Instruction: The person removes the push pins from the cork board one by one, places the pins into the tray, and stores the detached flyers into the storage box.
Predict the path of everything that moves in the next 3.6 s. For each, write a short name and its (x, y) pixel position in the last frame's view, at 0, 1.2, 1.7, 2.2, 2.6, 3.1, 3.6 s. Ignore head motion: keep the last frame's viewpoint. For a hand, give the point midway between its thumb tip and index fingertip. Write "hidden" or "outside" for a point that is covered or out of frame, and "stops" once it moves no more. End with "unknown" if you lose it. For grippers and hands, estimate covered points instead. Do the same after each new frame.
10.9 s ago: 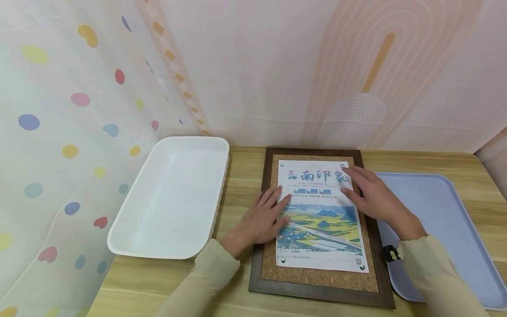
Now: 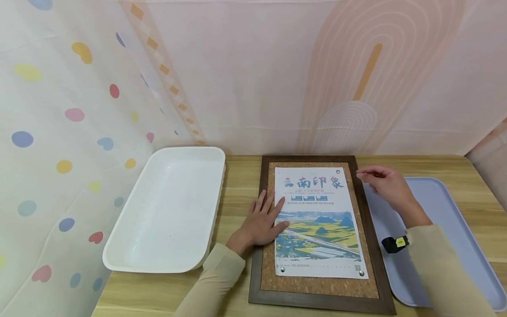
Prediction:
silver push pin: (358, 174) (372, 182) (370, 184) (371, 184) (370, 184) hidden hidden
right hand: (345, 173) (359, 181) (358, 182) (357, 181) (358, 178) (341, 169) (331, 168)

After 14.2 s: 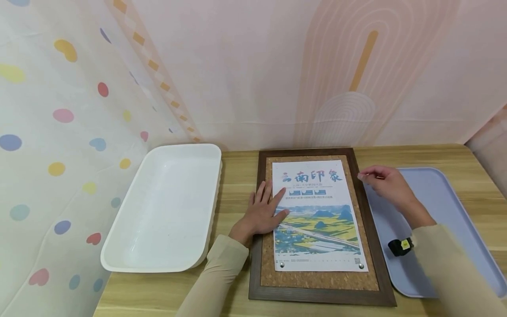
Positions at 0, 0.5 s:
right hand: (347, 175) (330, 187)

